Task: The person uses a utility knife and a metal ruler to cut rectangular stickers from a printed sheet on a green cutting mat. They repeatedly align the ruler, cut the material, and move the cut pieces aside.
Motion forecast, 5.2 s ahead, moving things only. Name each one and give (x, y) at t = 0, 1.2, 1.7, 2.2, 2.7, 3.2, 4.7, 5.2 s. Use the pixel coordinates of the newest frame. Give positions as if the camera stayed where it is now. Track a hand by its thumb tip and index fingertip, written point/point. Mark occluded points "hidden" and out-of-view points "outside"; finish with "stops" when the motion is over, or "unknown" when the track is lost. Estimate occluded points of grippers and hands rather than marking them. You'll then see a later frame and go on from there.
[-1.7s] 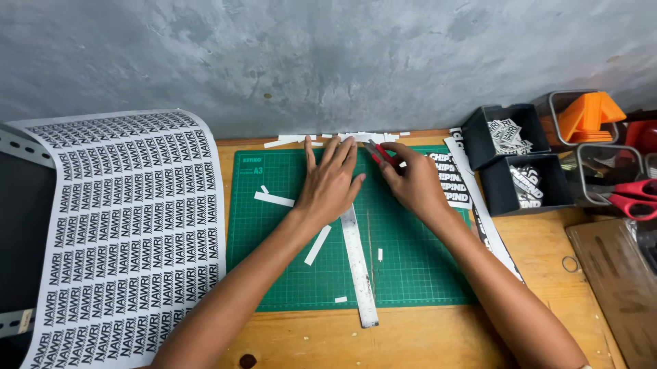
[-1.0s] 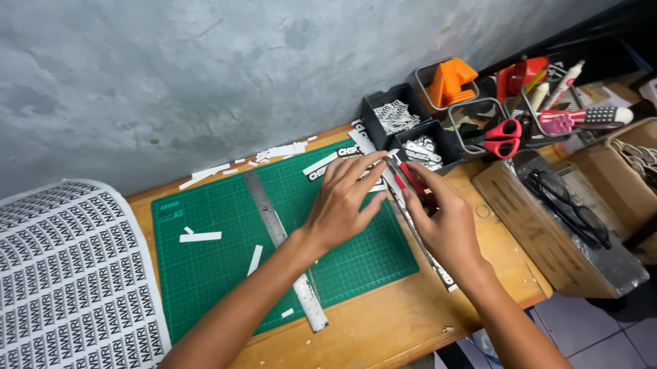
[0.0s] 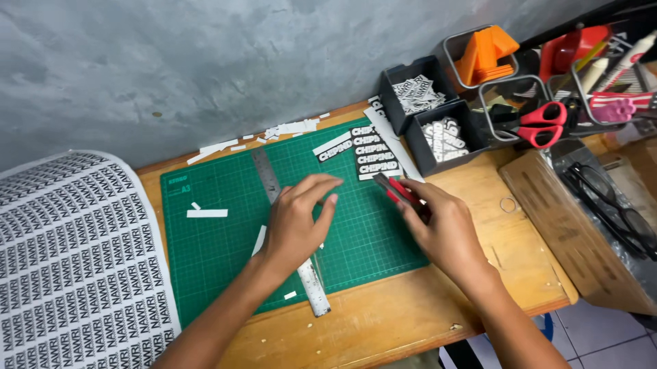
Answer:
red utility knife: (400, 194) (313, 186) (324, 206) (320, 197) (318, 194) (315, 197) (308, 222) (307, 219)
black CHIPIND sticker: (334, 148) (306, 182) (306, 200) (308, 197) (310, 192) (309, 194) (298, 219) (299, 217)
white paper strip: (259, 242) hidden hidden hidden (249, 244) (247, 261) hidden hidden
white paper strip: hidden hidden (268, 208) (241, 225) stops
left hand: (334, 199)/(347, 182) (299, 253)/(279, 220) (309, 252)/(285, 213) (297, 250)/(271, 219) (320, 265)/(297, 221) (326, 257)/(302, 218) (317, 272)/(283, 219) (318, 268)/(282, 218)
right hand: (400, 206)/(398, 183) (309, 201)/(325, 184) (327, 223)/(331, 202) (317, 212)/(328, 196) (313, 210)/(327, 193) (312, 213)/(325, 197) (314, 235)/(311, 217) (310, 235)/(313, 216)

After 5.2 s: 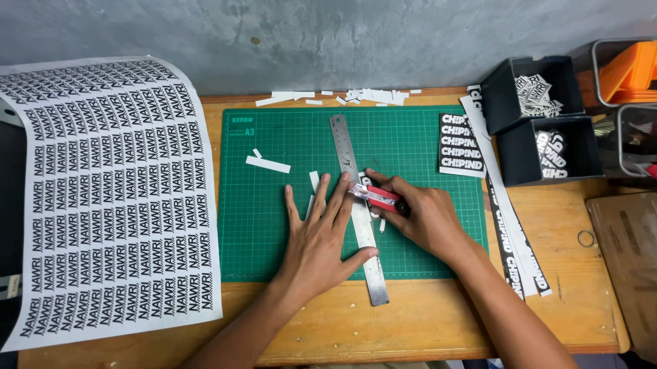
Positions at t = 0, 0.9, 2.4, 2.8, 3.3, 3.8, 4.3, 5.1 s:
red utility knife: (378, 197) (365, 193) (390, 178) (390, 178) (391, 178) (393, 173) (367, 189) (372, 232)
left hand: (378, 251)/(352, 189) (372, 256)/(346, 184) (370, 248)/(348, 179) (369, 247)/(348, 177) (370, 247)/(349, 189) (369, 243)/(349, 190) (361, 246)/(347, 195) (363, 241)/(351, 197)
right hand: (376, 215)/(386, 195) (371, 209)/(370, 190) (379, 192)/(391, 185) (378, 192)/(390, 185) (378, 191)/(390, 184) (373, 189)/(388, 174) (366, 205)/(367, 169) (379, 256)/(371, 214)

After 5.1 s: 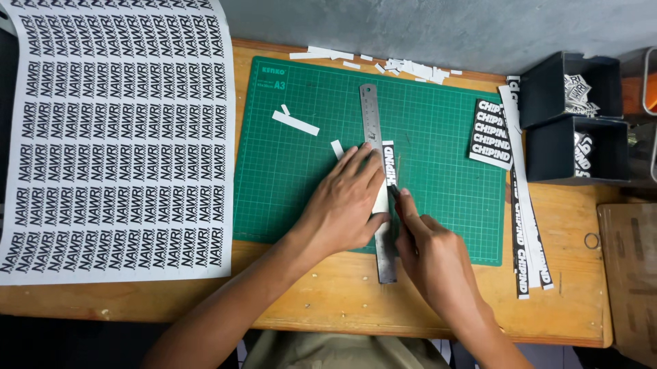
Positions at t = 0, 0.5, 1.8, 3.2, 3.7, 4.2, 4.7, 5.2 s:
red utility knife: (399, 208) (438, 152) (408, 168) (424, 162) (426, 162) (420, 169) (446, 159) (426, 176)
black CHIPIND sticker: (390, 165) (390, 165) hidden (366, 170) (352, 191) (396, 194) (413, 170) (410, 204)
left hand: (389, 217)/(384, 169) (386, 218)/(386, 165) (389, 216)/(388, 177) (355, 175)/(355, 180) (349, 189)/(340, 198) (394, 195)/(395, 200) (398, 197)/(400, 187) (387, 220)/(380, 168)
right hand: (403, 233)/(402, 190) (436, 173)/(441, 146) (403, 188)/(429, 140) (411, 181)/(427, 145) (414, 181)/(427, 145) (402, 194)/(417, 153) (420, 181)/(448, 138) (427, 204)/(432, 150)

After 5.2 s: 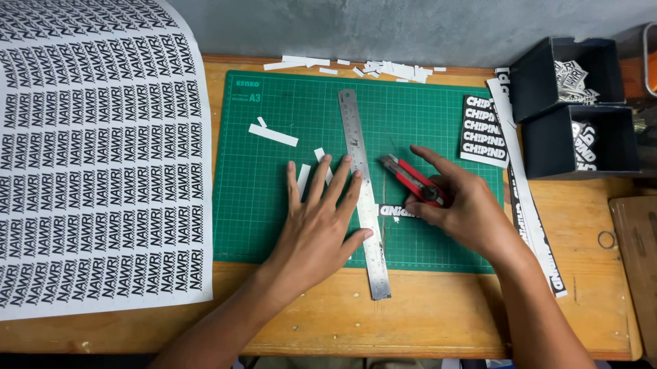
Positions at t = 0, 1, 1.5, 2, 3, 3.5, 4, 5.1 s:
red utility knife: (412, 180) (417, 162) (416, 164) (416, 167) (383, 224) (389, 241) (382, 226) (450, 221)
black CHIPIND sticker: (399, 211) (401, 202) (400, 204) (401, 205) (401, 205) (401, 205) (401, 205) (413, 242)
left hand: (371, 230)/(359, 176) (376, 228)/(364, 176) (378, 228)/(371, 198) (378, 228)/(373, 211) (368, 225)/(369, 214) (366, 228)/(366, 219) (362, 222)/(365, 217) (406, 285)/(408, 268)
right hand: (415, 210)/(417, 152) (411, 193)/(419, 132) (411, 198)/(415, 138) (410, 198)/(414, 140) (389, 255)/(390, 210) (391, 271)/(395, 221) (391, 257)/(388, 208) (434, 238)/(451, 215)

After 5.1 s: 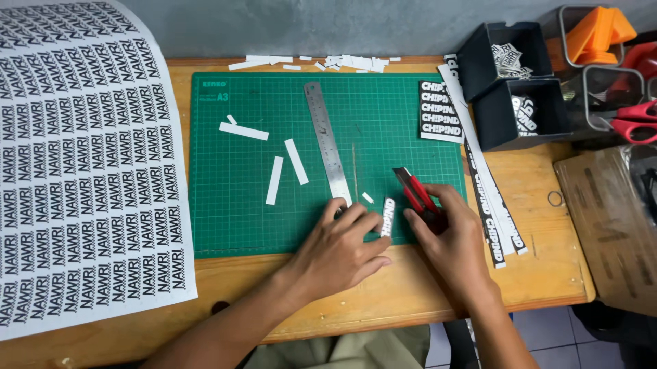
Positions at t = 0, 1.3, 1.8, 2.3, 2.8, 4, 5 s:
red utility knife: (418, 196) (566, 146) (512, 154) (375, 159) (371, 169) (384, 167) (404, 193)
metal ruler: (336, 179) (339, 181) (339, 181) (339, 181) (336, 184) (332, 187) (324, 193)
black CHIPIND sticker: (387, 218) (548, 102) hidden hidden hidden hidden hidden
left hand: (384, 259)/(385, 243) (501, 177)/(504, 167) (411, 169)/(417, 161) (345, 216)/(327, 169) (370, 232)/(333, 171) (353, 228)/(337, 172) (332, 201)/(313, 156)
right hand: (406, 213)/(418, 190) (556, 157)/(579, 128) (504, 171)/(512, 141) (371, 177)/(368, 158) (367, 185)/(369, 164) (387, 173)/(382, 160) (405, 200)/(401, 195)

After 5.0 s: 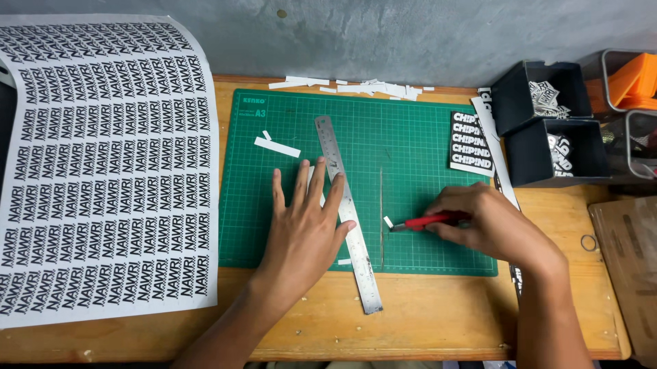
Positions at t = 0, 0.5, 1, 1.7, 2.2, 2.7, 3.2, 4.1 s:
red utility knife: (428, 220) (421, 168) (345, 215) (323, 145) (302, 143) (308, 91) (332, 125) (374, 234)
metal ruler: (347, 212) (347, 214) (347, 214) (347, 214) (347, 214) (347, 214) (345, 195) (354, 180)
white paper strip: (277, 147) (277, 147) (277, 147) (274, 148) (255, 115) (254, 110) (249, 104) (243, 104)
white paper strip: (305, 188) (305, 185) (301, 197) (267, 162) (277, 162) (276, 155) (289, 134) (248, 114)
white paper strip: (315, 182) (317, 189) (315, 189) (307, 116) (301, 118) (301, 118) hidden hidden
small white paper scrap: (388, 221) (379, 159) hidden hidden hidden hidden hidden hidden
left hand: (355, 222)/(341, 176) (328, 211)/(318, 168) (286, 183)/(291, 157) (267, 193)/(274, 166) (286, 205)/(281, 177) (321, 203)/(297, 167) (285, 155)/(260, 119) (351, 222)/(354, 173)
right hand: (429, 227)/(424, 221) (427, 174)/(430, 166) (348, 220)/(349, 212) (327, 154)/(326, 142) (304, 154)/(306, 142) (315, 104)/(323, 98) (330, 122)/(334, 125) (370, 243)/(362, 239)

